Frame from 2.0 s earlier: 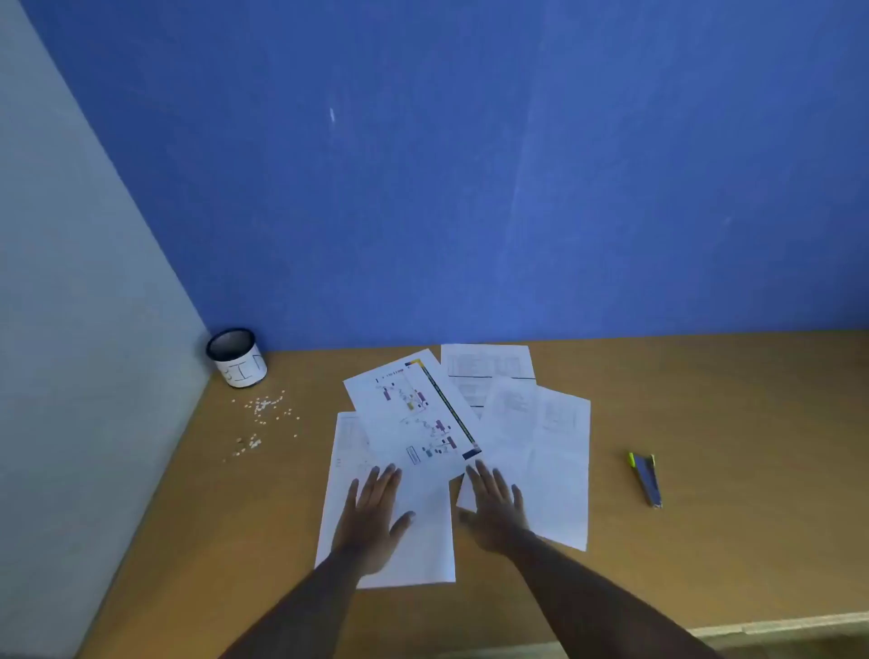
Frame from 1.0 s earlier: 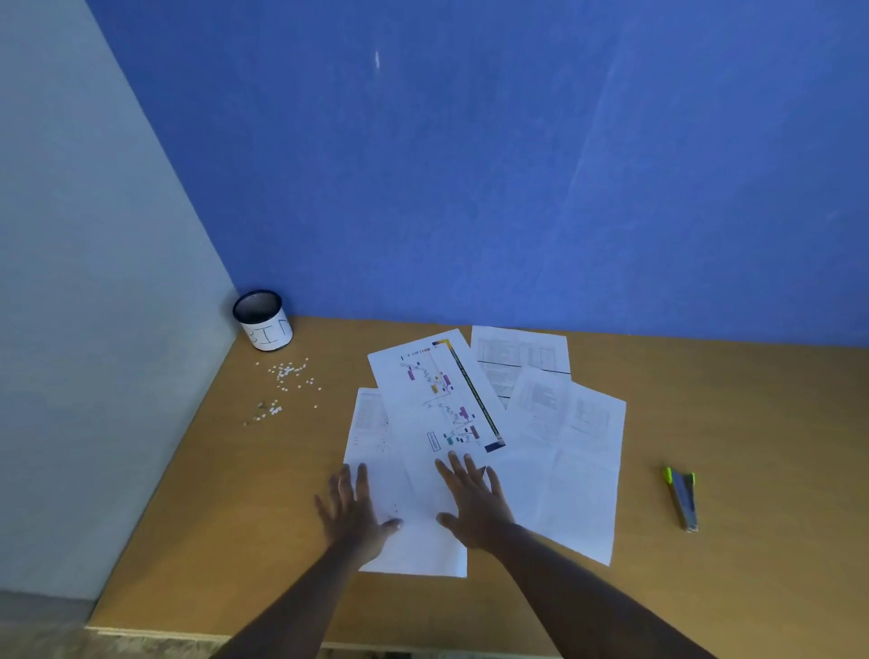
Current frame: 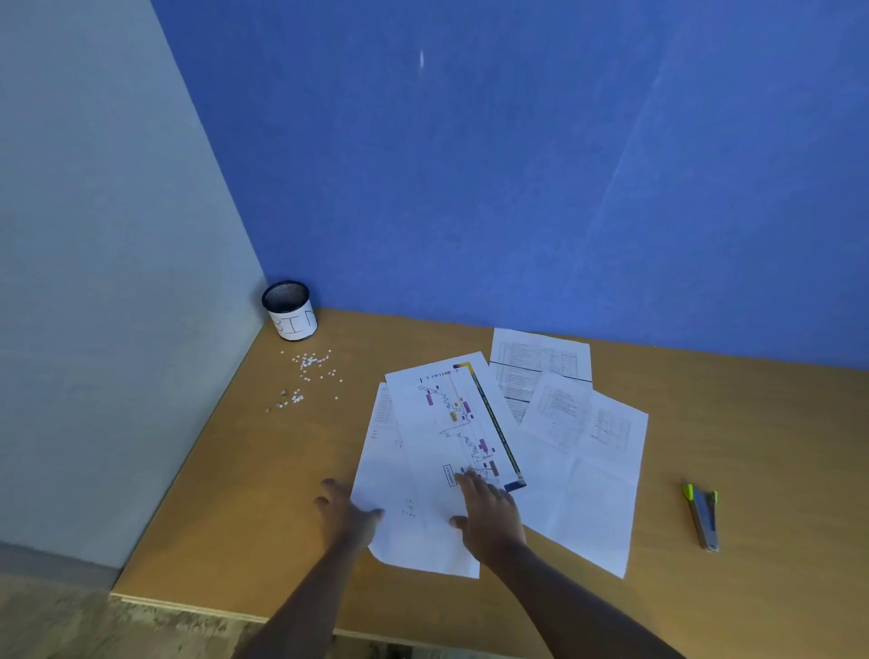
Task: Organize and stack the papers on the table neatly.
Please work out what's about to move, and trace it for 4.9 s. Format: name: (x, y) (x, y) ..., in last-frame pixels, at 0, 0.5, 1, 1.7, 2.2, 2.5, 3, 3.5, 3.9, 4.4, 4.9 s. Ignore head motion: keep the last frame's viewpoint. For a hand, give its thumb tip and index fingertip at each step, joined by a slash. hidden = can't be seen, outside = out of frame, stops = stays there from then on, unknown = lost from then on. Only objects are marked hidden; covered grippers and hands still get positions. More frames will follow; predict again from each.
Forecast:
paper sheet with colorful chart: (454, 429) (457, 433) (452, 446) (426, 465) (398, 419) (402, 404) (410, 396) (408, 393) (407, 397) (390, 404) (430, 421)
white paper sheet with faint writing: (409, 489) (409, 491) (405, 494) (481, 479) (450, 445) (462, 434) (470, 427) (466, 421) (464, 420) (451, 398) (499, 401)
creased white paper sheet: (581, 469) (581, 469) (581, 469) (581, 469) (573, 469) (571, 463) (551, 445) (533, 423) (532, 425) (542, 433) (535, 449)
paper sheet with printed tables: (532, 374) (532, 374) (532, 374) (532, 374) (532, 374) (532, 374) (532, 374) (532, 374) (532, 374) (563, 345) hidden
left hand: (384, 517)/(338, 489) (375, 493)/(376, 499) (376, 494)/(379, 503) (396, 502)/(391, 483) (355, 456)/(360, 443) (363, 447)/(366, 431) (371, 434)/(374, 423) (374, 431)/(373, 421) (369, 439)/(371, 428) (353, 447)/(352, 435) (387, 460)/(387, 444)
right hand: (452, 513)/(459, 468) (417, 528)/(455, 460) (447, 521)/(456, 466) (409, 555)/(405, 509) (524, 516)/(545, 481) (561, 527)/(607, 506) (553, 514)/(592, 488) (560, 467)/(598, 450) (560, 474)/(615, 454) (597, 472)/(593, 465) (571, 512)/(562, 506)

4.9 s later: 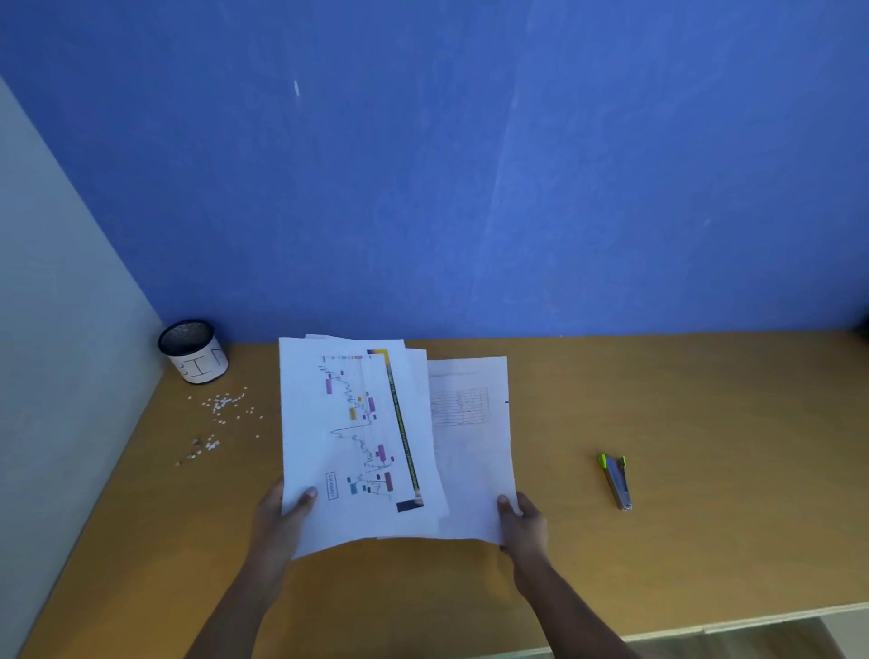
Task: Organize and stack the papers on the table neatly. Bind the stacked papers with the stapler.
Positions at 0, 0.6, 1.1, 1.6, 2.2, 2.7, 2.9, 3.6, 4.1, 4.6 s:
paper sheet with colorful chart: (356, 439) (398, 419) (410, 427) (414, 430) (418, 482) (418, 437) (419, 440) (419, 435) (421, 441) (402, 426)
creased white paper sheet: (464, 448) (427, 542) hidden hidden hidden hidden hidden hidden hidden hidden
blue and green stapler: (616, 480) (616, 480) (616, 480) (616, 480) (616, 480) (616, 480) (616, 480) (616, 480) (616, 480) (590, 468)
left hand: (314, 488)/(313, 471) (356, 474)/(347, 456) (361, 476)/(353, 450) (377, 454)/(377, 459) (382, 445)/(378, 434) (385, 422)/(376, 416) (388, 433)/(376, 428) (377, 434)/(369, 428) (378, 436)/(372, 428) (361, 414)/(354, 413)
right hand: (502, 501)/(494, 497) (480, 497)/(466, 487) (501, 466)/(466, 475) (476, 452)/(461, 448) (485, 439)/(473, 437) (485, 413)/(476, 402) (477, 430)/(464, 417) (491, 432)/(477, 426) (488, 437)/(477, 435) (583, 478)/(602, 452)

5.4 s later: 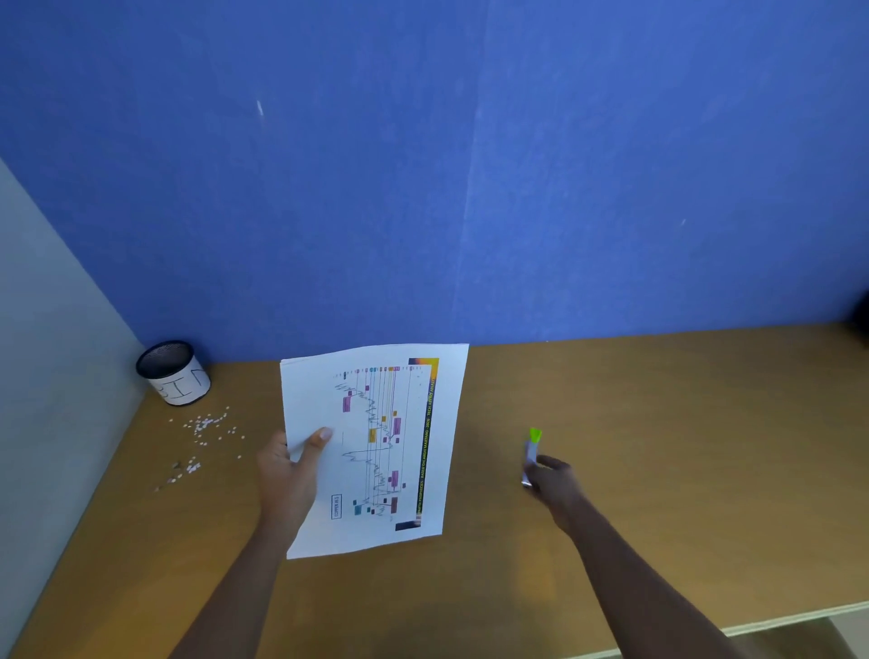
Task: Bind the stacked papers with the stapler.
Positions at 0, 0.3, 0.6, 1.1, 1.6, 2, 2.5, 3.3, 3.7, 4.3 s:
paper sheet with colorful chart: (371, 447) (368, 454) (367, 463) (378, 471) (383, 470) (381, 469) (381, 469) (378, 466) (375, 469) (368, 477)
blue and green stapler: (532, 457) (486, 436) (483, 428) (482, 413) (482, 409) (481, 410) (476, 411) (475, 408) (474, 411) (471, 418)
left hand: (325, 428)/(318, 427) (322, 435)/(315, 432) (317, 442)/(310, 437) (326, 449)/(317, 443) (329, 448)/(320, 441) (328, 448)/(320, 439) (327, 450)/(318, 441) (321, 449)/(316, 445) (316, 452)/(314, 448) (310, 458)/(307, 452)
right hand: (524, 467)/(528, 465) (489, 440)/(468, 426) (497, 388)/(464, 420) (480, 394)/(470, 412) (480, 391)/(465, 395) (485, 387)/(468, 393) (474, 387)/(459, 392) (478, 395)/(458, 401) (480, 387)/(460, 403) (481, 384)/(455, 397)

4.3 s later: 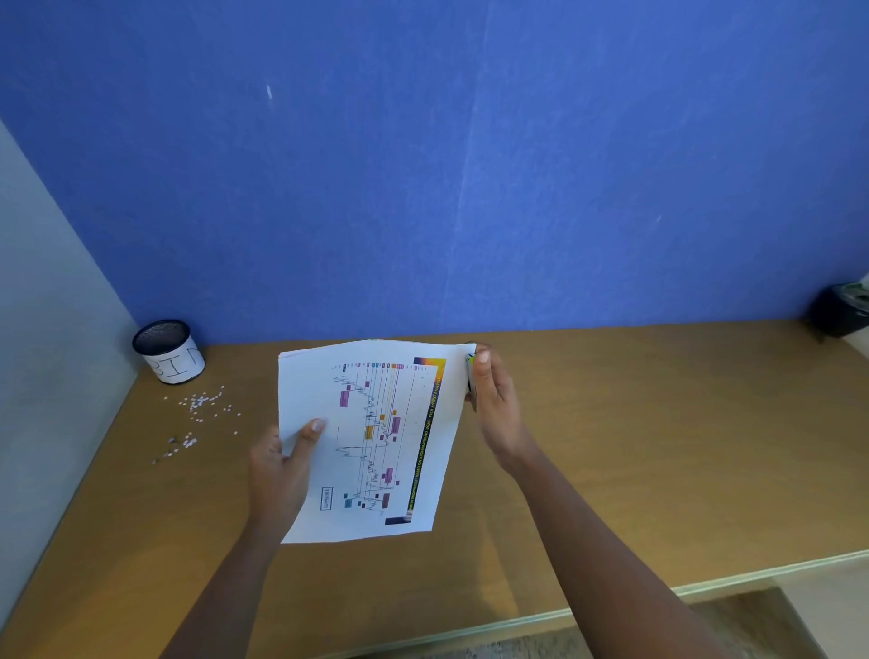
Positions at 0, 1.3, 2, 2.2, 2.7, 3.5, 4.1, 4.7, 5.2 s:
paper sheet with colorful chart: (369, 440) (367, 437) (341, 434) (338, 434) (343, 436) (352, 438) (354, 438) (357, 436) (366, 436)
blue and green stapler: (471, 374) (471, 370) (481, 363) (484, 368) (489, 382) (495, 404) (520, 447) (512, 468) (508, 478)
left hand: (316, 421)/(313, 417) (315, 416)/(309, 412) (288, 415)/(283, 413) (286, 417)/(280, 416) (291, 418)/(287, 414) (300, 419)/(294, 414) (305, 420)/(299, 410) (310, 416)/(304, 419) (316, 419)/(310, 418)
right hand: (477, 351)/(452, 365) (478, 351)/(452, 353) (498, 348)/(464, 346) (503, 346)/(466, 342) (511, 347)/(465, 351) (496, 379)/(483, 374) (502, 446)/(519, 432) (497, 472)/(515, 456) (494, 401)/(506, 395)

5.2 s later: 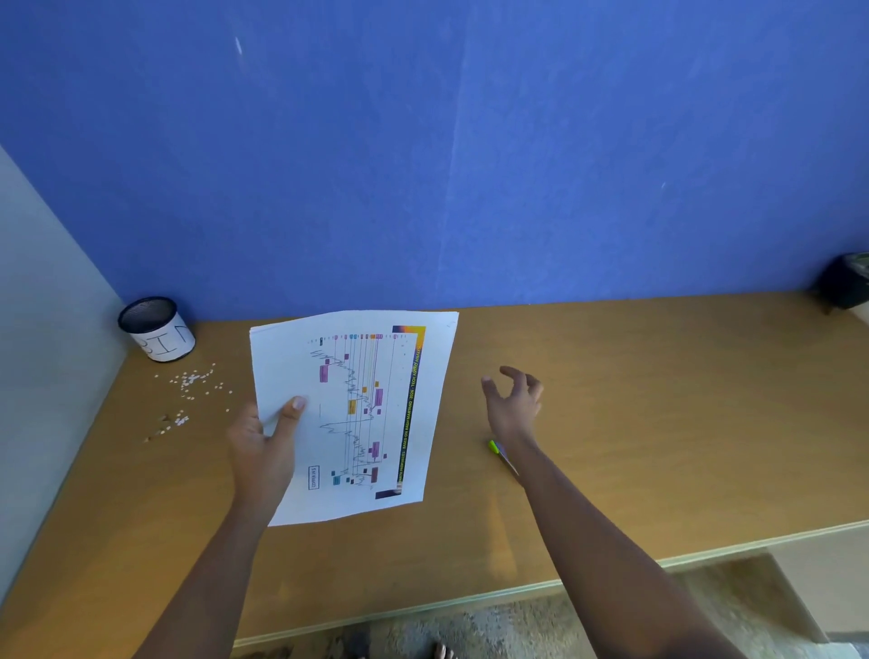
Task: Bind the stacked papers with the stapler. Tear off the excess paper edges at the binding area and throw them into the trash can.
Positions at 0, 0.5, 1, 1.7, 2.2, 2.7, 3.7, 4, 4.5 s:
paper sheet with colorful chart: (350, 414) (347, 412) (368, 409) (374, 406) (359, 399) (364, 391) (358, 404) (357, 413) (348, 405)
left hand: (298, 397)/(292, 397) (295, 395)/(290, 399) (305, 398)/(274, 384) (350, 320)/(386, 350) (348, 341)/(351, 364) (346, 330)/(357, 354) (347, 317)/(344, 302) (353, 319)/(366, 326) (348, 320)/(353, 297)
right hand: (485, 376)/(498, 370) (450, 330)/(433, 331) (450, 329)/(444, 325) (431, 351)/(402, 337) (412, 350)/(401, 338) (403, 343)/(397, 332) (396, 324)/(389, 323) (390, 317)/(387, 311) (376, 316)/(377, 315)

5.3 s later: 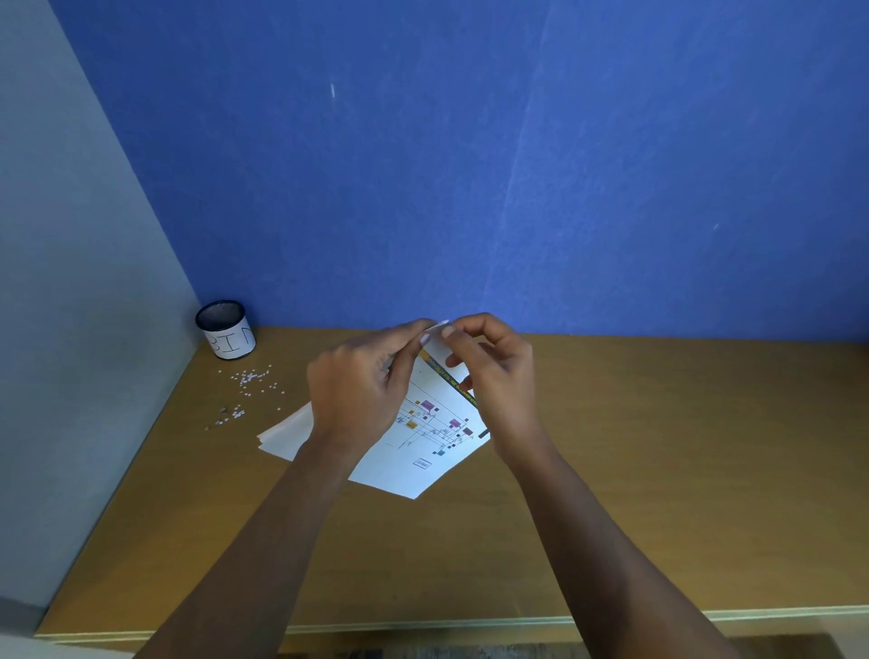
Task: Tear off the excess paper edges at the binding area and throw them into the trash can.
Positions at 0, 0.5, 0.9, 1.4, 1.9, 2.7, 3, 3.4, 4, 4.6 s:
paper sheet with colorful chart: (410, 421) (416, 419) (418, 421) (429, 417) (389, 430) (158, 394) (118, 377) (104, 363) (151, 351) (253, 352)
left hand: (420, 336)/(422, 312) (421, 334)/(421, 313) (408, 331)/(404, 315) (416, 329)/(412, 320) (367, 348)/(368, 339) (110, 325)/(122, 314) (76, 321)/(93, 307) (71, 316)/(90, 302) (119, 299)/(133, 291) (232, 287)/(247, 286)
right hand: (451, 331)/(448, 343) (454, 327)/(447, 336) (453, 332)/(446, 340) (468, 335)/(462, 346) (438, 347)/(436, 357) (234, 288)/(236, 292) (203, 288)/(207, 292) (223, 278)/(224, 284) (196, 263)/(199, 271) (293, 305)/(288, 297)

